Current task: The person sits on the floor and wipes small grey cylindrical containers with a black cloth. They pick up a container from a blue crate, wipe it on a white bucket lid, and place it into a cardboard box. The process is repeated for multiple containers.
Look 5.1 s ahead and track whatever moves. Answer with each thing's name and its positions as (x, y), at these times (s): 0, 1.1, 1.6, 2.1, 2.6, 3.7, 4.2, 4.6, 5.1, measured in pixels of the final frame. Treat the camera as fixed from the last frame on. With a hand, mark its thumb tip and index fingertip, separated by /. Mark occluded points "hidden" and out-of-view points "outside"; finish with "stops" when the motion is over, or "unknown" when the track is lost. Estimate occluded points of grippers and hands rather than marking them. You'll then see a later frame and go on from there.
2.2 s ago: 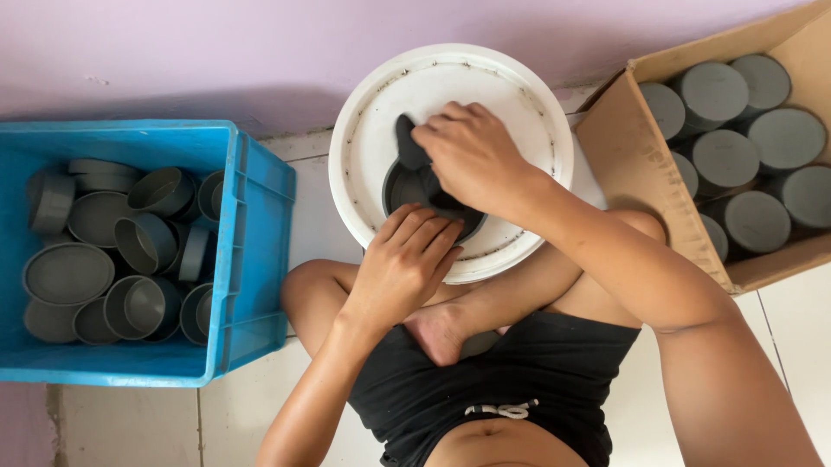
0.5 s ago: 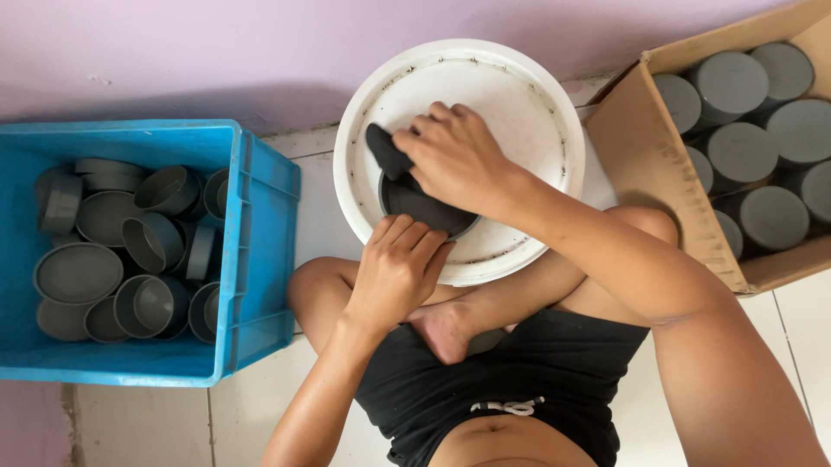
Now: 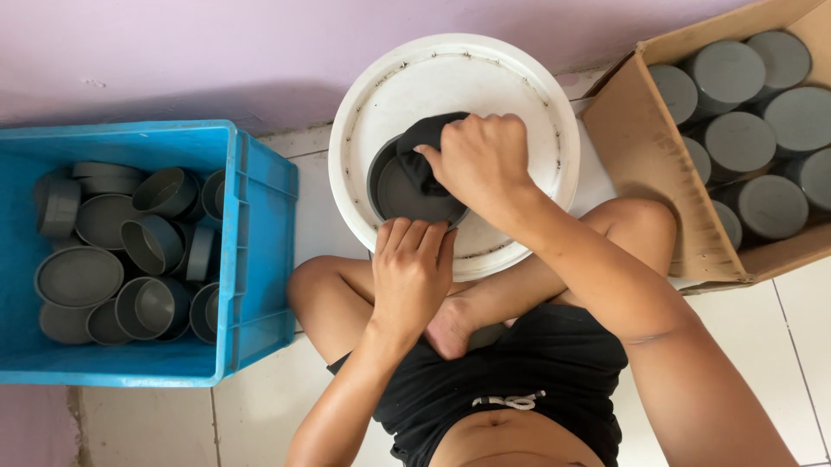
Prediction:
black cloth: (423, 147) (408, 136) (426, 152) (379, 136) (423, 144) (414, 132) (382, 130) (366, 142) (428, 149)
left hand: (450, 227)/(443, 233) (437, 225)/(429, 231) (455, 232)/(440, 222) (441, 226)/(435, 227) (439, 224)/(437, 226) (422, 224)/(426, 225) (445, 235)/(436, 216) (425, 224)/(426, 233) (428, 235)/(429, 233)
right hand: (429, 155)/(463, 162) (411, 151)/(442, 145) (435, 158)/(460, 155) (402, 153)/(398, 127) (434, 150)/(464, 160) (411, 140)/(462, 146) (421, 139)/(409, 135) (398, 150)/(389, 132) (440, 155)/(479, 153)

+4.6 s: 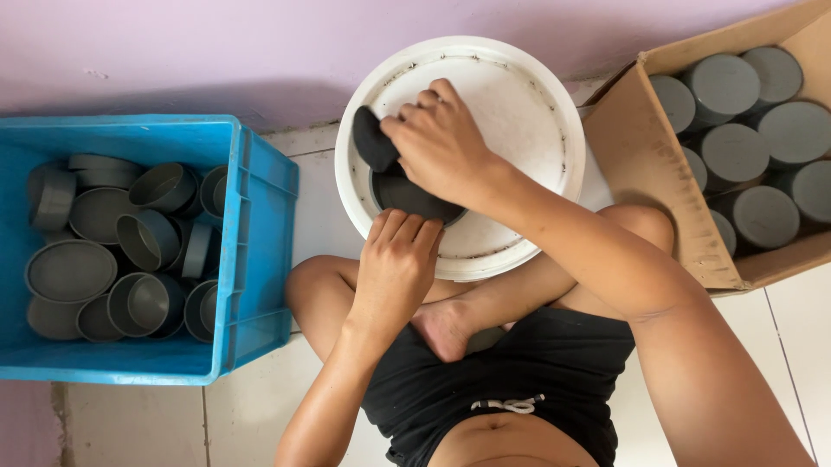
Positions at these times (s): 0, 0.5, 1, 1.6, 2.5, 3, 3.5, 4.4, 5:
black cloth: (374, 140) (434, 150) (378, 156) (403, 130) (380, 147) (433, 141) (470, 135) (638, 91) (427, 163)
grey cylindrical container: (415, 192) (423, 183) (424, 204) (430, 192) (430, 196) (429, 180) (440, 172) (480, 190) (448, 177)
left hand: (432, 222)/(434, 231) (434, 233)/(435, 232) (459, 242)/(444, 218) (450, 229)/(453, 226) (450, 229)/(440, 213) (447, 225)/(441, 223) (467, 226)/(477, 210) (469, 184)/(451, 141) (425, 197)/(393, 120)
right hand: (405, 150)/(397, 131) (447, 155)/(485, 154) (391, 151)/(392, 146) (425, 152)/(434, 128) (430, 145)/(405, 148) (430, 143)/(485, 161) (476, 162)/(495, 160) (618, 143)/(700, 91) (433, 193)/(433, 147)

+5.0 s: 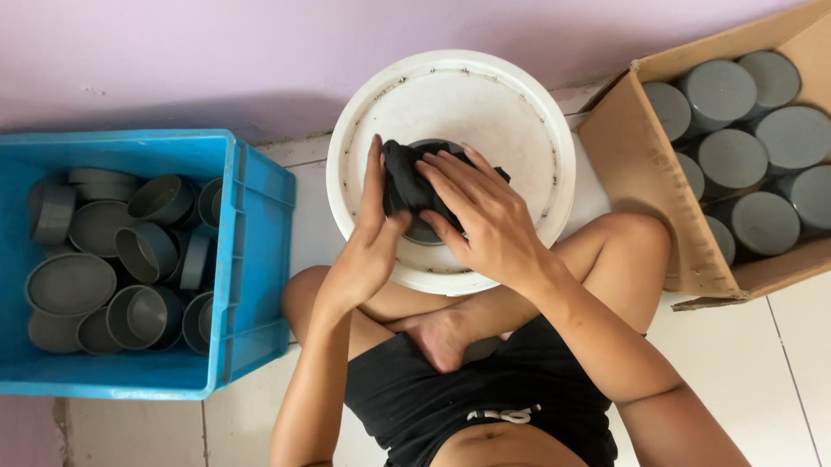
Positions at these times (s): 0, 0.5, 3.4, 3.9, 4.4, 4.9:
black cloth: (415, 176) (420, 143) hidden (463, 137) stops
grey cylindrical container: (431, 195) (414, 202) (781, 91) (795, 67) stops
left hand: (409, 215)/(376, 138) (457, 239)/(363, 165) (763, 96)/(774, 72) (792, 75)/(817, 46) (600, 178)/(618, 142) (474, 184)/(451, 136)
right hand: (417, 210)/(416, 165) (414, 184)/(390, 161) (756, 98)/(827, 72) outside (639, 130)/(621, 101) (484, 180)/(493, 123)

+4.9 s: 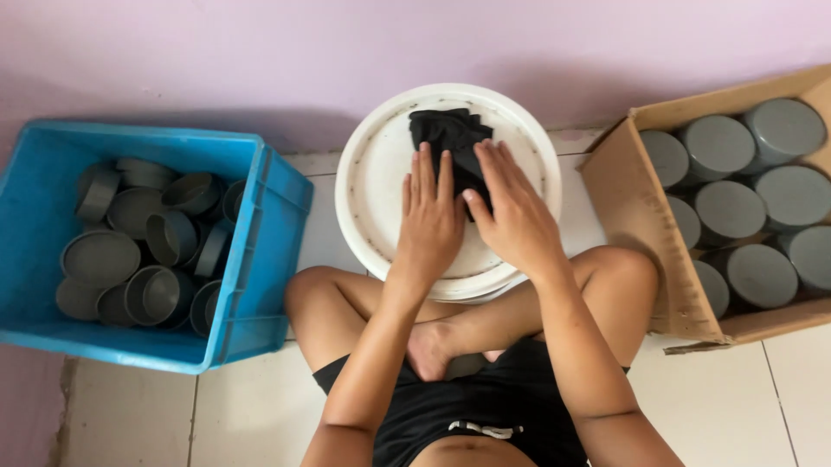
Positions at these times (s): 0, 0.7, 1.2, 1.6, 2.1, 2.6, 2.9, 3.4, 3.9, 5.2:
grey cylindrical container: (191, 193) (191, 193) (191, 193) (191, 193) (199, 193) (176, 177) (155, 194) (189, 193) (175, 182) (198, 188)
left hand: (464, 200)/(446, 155) (245, 209)/(227, 193) (241, 253)/(214, 239) (269, 244)/(249, 226) (170, 231)/(172, 229) (145, 215)/(138, 210) (108, 207)/(64, 190) (187, 233)/(75, 195) (188, 201)/(105, 178) (151, 207)/(145, 199)
right hand: (468, 194)/(478, 144) (236, 214)/(211, 192) (226, 247)/(217, 238) (230, 227)/(232, 223) (221, 222)/(202, 203) (163, 168)/(168, 172) (172, 164)/(170, 167) (204, 152)/(216, 166) (169, 171)/(182, 176) (218, 253)/(213, 238)

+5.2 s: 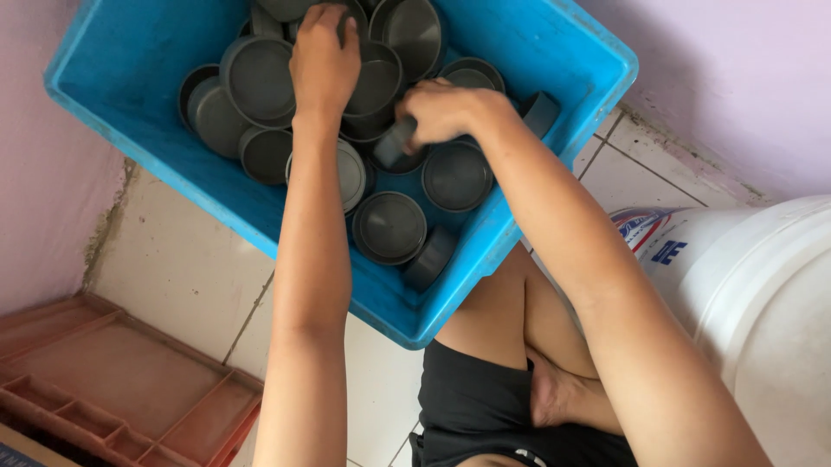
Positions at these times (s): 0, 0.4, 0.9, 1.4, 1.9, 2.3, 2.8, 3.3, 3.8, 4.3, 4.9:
grey cylindrical container: (397, 140) (397, 71) (455, 133) stops
grey cylindrical container: (371, 80) (371, 80) (371, 80) (371, 58) (360, 67) (371, 38) outside outside outside outside outside
left hand: (351, 26)/(345, 5) (352, 7)/outside (346, 55)/(352, 67) (373, 80)/(376, 63) (323, 8)/(305, 38) outside (729, 397)/outside (807, 464)/outside outside outside outside
right hand: (404, 154)/(396, 119) (409, 25)/(393, 8) (419, 104)/(431, 104) (423, 88)/(425, 55) (385, 94)/(382, 14) (400, 57)/outside (765, 351)/outside outside outside outside outside

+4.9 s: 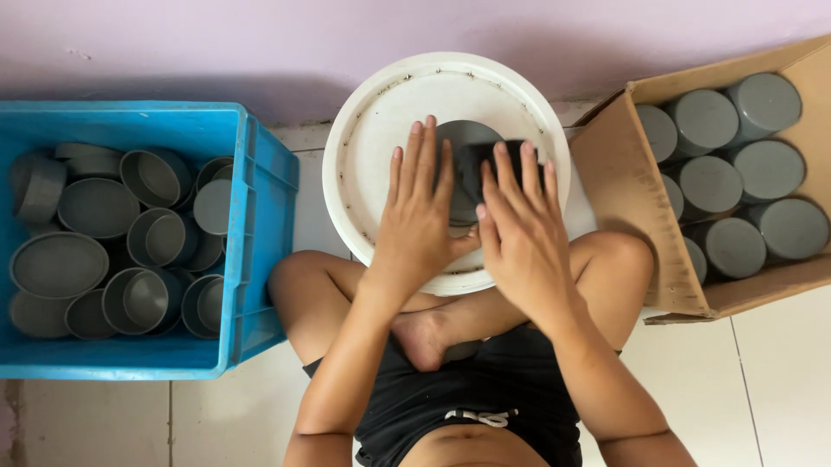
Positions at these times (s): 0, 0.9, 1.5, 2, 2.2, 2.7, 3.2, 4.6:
black cloth: (496, 166) (487, 187) (471, 144) (477, 127) (488, 145) (480, 117) (498, 172) (499, 168)
left hand: (484, 212)/(450, 142) (464, 222)/(439, 153) (472, 222)/(448, 157) (473, 220)/(459, 164) (470, 223)/(454, 159) (480, 218)/(455, 153) (476, 220)/(449, 153) (470, 216)/(450, 153)
right hand: (484, 207)/(481, 164) (455, 230)/(438, 193) (468, 179)/(466, 136) (467, 158)/(465, 131) (466, 188)/(469, 153) (469, 156)/(461, 115) (479, 225)/(465, 174) (473, 215)/(462, 169)

